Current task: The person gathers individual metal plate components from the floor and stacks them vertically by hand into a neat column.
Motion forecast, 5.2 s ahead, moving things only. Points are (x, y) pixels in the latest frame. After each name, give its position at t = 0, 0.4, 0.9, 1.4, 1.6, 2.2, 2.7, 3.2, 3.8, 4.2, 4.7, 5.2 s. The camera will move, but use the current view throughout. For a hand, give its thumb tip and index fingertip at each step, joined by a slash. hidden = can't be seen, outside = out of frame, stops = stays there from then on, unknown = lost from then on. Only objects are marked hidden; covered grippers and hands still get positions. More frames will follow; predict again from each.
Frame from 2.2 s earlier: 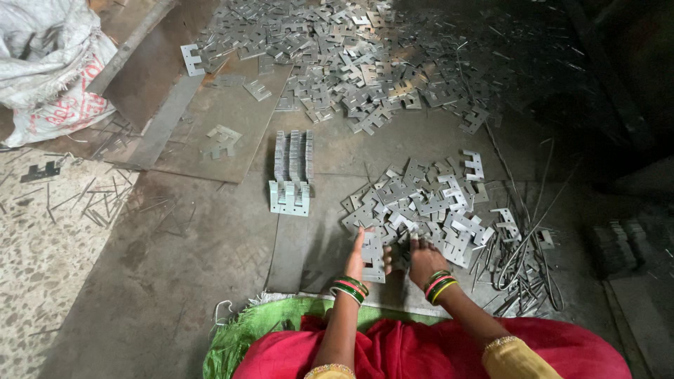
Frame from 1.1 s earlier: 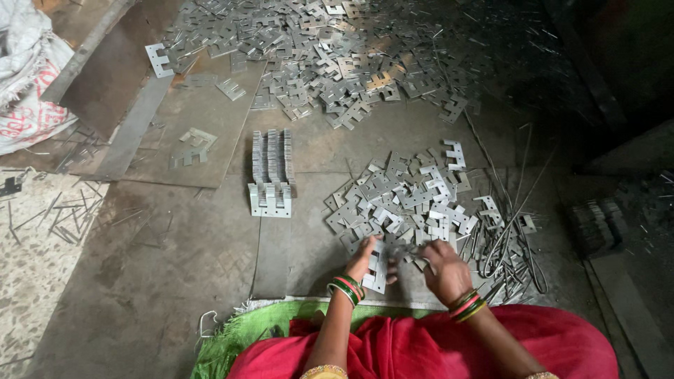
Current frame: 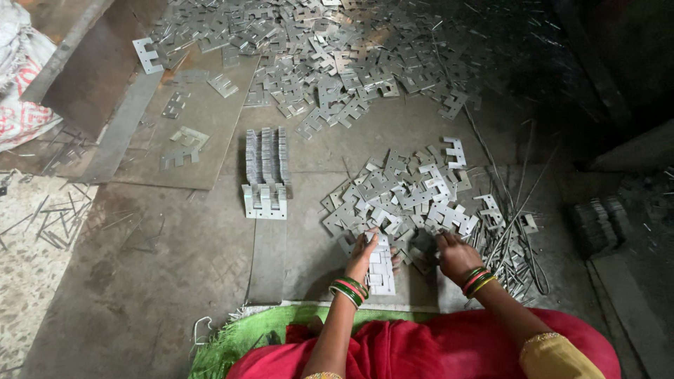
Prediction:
left hand: (374, 237)/(377, 231) (376, 238)/(372, 232) (381, 237)/(382, 227) (379, 235)/(381, 232) (377, 238)/(382, 238) (382, 237)/(379, 232) (374, 231)/(383, 241) (371, 234)/(375, 234) (354, 227)/(383, 235) (361, 225)/(382, 236) (369, 229)/(383, 237) (370, 230)/(380, 235)
right hand: (445, 254)/(438, 237) (459, 232)/(463, 240) (459, 226)/(461, 204) (449, 246)/(423, 234) (444, 249)/(428, 242) (436, 246)/(425, 231) (441, 269)/(436, 244) (459, 253)/(440, 232) (436, 239)/(429, 223) (450, 251)/(448, 244) (438, 244)/(448, 237) (439, 256)/(457, 261)

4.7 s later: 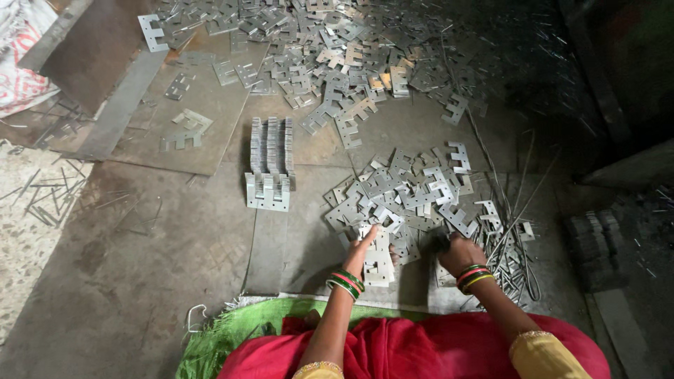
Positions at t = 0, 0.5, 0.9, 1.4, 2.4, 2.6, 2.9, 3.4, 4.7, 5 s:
bunch of E-shaped metal plates: (377, 258) (378, 257) (379, 255) (375, 258) (378, 257) (377, 256) (376, 254) (374, 256) (339, 250) (361, 252)
left hand: (375, 227)/(387, 237) (375, 228)/(385, 234) (374, 229)/(380, 231) (375, 230)/(380, 235) (375, 229)/(381, 233) (375, 228)/(382, 232) (373, 227)/(380, 229) (372, 229)/(379, 233) (301, 227)/(342, 227) (329, 224)/(345, 220)
right hand: (440, 247)/(450, 242) (440, 259)/(458, 266) (449, 261)/(469, 252) (459, 235)/(463, 227) (456, 266)/(479, 246) (473, 247)/(490, 242) (482, 250)/(481, 237) (492, 267)/(495, 260) (396, 227)/(391, 216) (434, 226)/(440, 210)

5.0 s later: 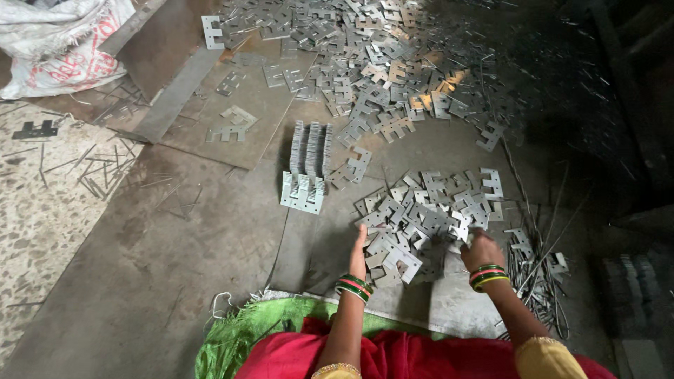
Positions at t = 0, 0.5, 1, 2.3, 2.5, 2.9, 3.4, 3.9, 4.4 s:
left hand: (360, 227)/(375, 226) (380, 231)/(391, 227) (378, 236)/(386, 235) (363, 227)/(371, 224) (363, 227)/(369, 225) (362, 229)/(370, 224) (359, 228)/(366, 224) (362, 227)/(369, 224) (375, 232)/(373, 228)
right hand: (463, 242)/(470, 228) (466, 264)/(464, 258) (469, 262)/(469, 254) (407, 241)/(404, 234) (432, 232)/(430, 226) (531, 238)/(548, 216) (564, 235)/(570, 239) (433, 277)/(424, 249) (408, 258)/(408, 255)

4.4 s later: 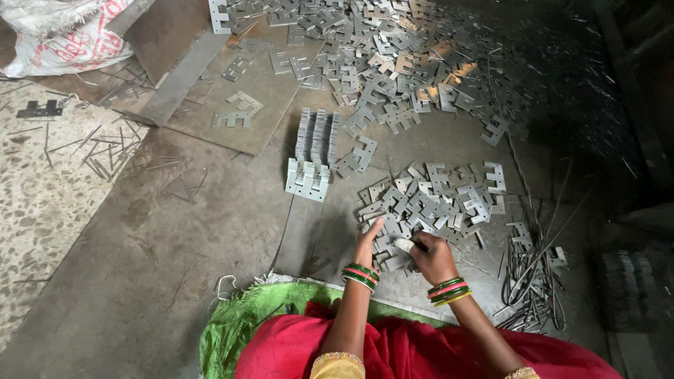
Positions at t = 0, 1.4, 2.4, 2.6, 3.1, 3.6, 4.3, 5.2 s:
left hand: (380, 221)/(377, 217) (378, 226)/(385, 224) (372, 215)/(388, 224) (363, 214)/(388, 224) (380, 222)/(387, 224) (380, 220)/(390, 223) (372, 218)/(383, 219) (372, 217)/(384, 223)
right hand: (412, 247)/(412, 244) (435, 214)/(439, 198) (430, 227)/(431, 216) (433, 230)/(437, 218) (440, 219)/(448, 214) (437, 248)/(435, 232) (433, 238)/(424, 227) (424, 225)/(426, 208)

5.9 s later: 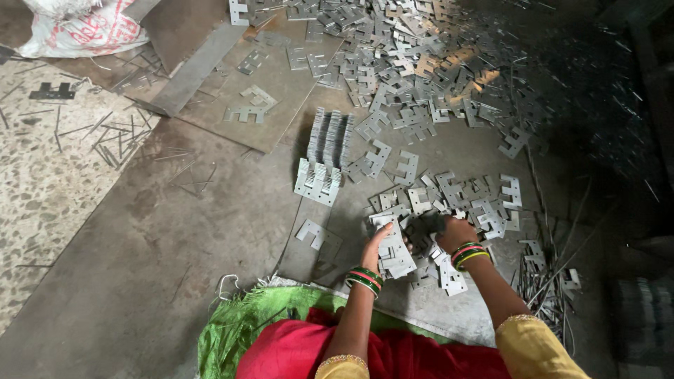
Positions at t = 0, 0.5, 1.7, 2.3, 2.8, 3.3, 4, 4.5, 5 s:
bunch of E-shaped metal plates: (393, 247) (392, 249) (394, 248) (394, 248) (392, 253) (397, 248) (275, 214) (269, 225) (301, 225)
single E-shaped metal plate: (311, 234) (311, 234) (311, 234) (311, 234) (311, 234) (311, 234) (322, 245) (320, 207) hidden
left hand: (388, 226)/(398, 230) (387, 227)/(397, 231) (391, 229)/(398, 232) (389, 230)/(399, 235) (391, 229)/(401, 237) (393, 232)/(399, 232) (272, 200)/(273, 195) (265, 213)/(270, 208) (309, 235)/(300, 209)
right hand: (440, 237)/(445, 225) (437, 231)/(448, 215) (451, 223)/(450, 207) (458, 232)/(455, 222) (438, 246)/(441, 235) (434, 241)/(433, 223) (323, 244)/(327, 219) (338, 205)/(337, 194) (316, 239)/(329, 200)

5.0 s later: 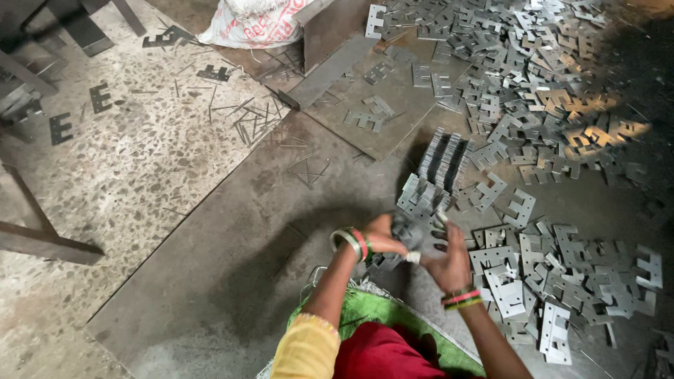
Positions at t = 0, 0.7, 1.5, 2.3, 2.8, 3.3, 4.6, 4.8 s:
bunch of E-shaped metal plates: (397, 240) (400, 260) (395, 260) (400, 258) (430, 204) (430, 205) (433, 209) (430, 213)
long stack of upright E-shaped plates: (437, 172) (437, 172) (437, 172) (437, 172) (437, 172) (450, 163) stops
left hand: (404, 252)/(398, 224) (378, 220)/(400, 224) (378, 225)/(385, 216) (403, 249)/(397, 227) (408, 221)/(398, 172) (422, 180)/(409, 170) (411, 174)/(420, 174) (408, 172)/(419, 173)
right hand: (414, 259)/(437, 223) (398, 277)/(428, 240) (400, 287)/(427, 246) (408, 279)/(425, 239) (434, 229)/(471, 200) (418, 226)/(462, 198) (418, 226)/(463, 198) (430, 242)/(463, 206)

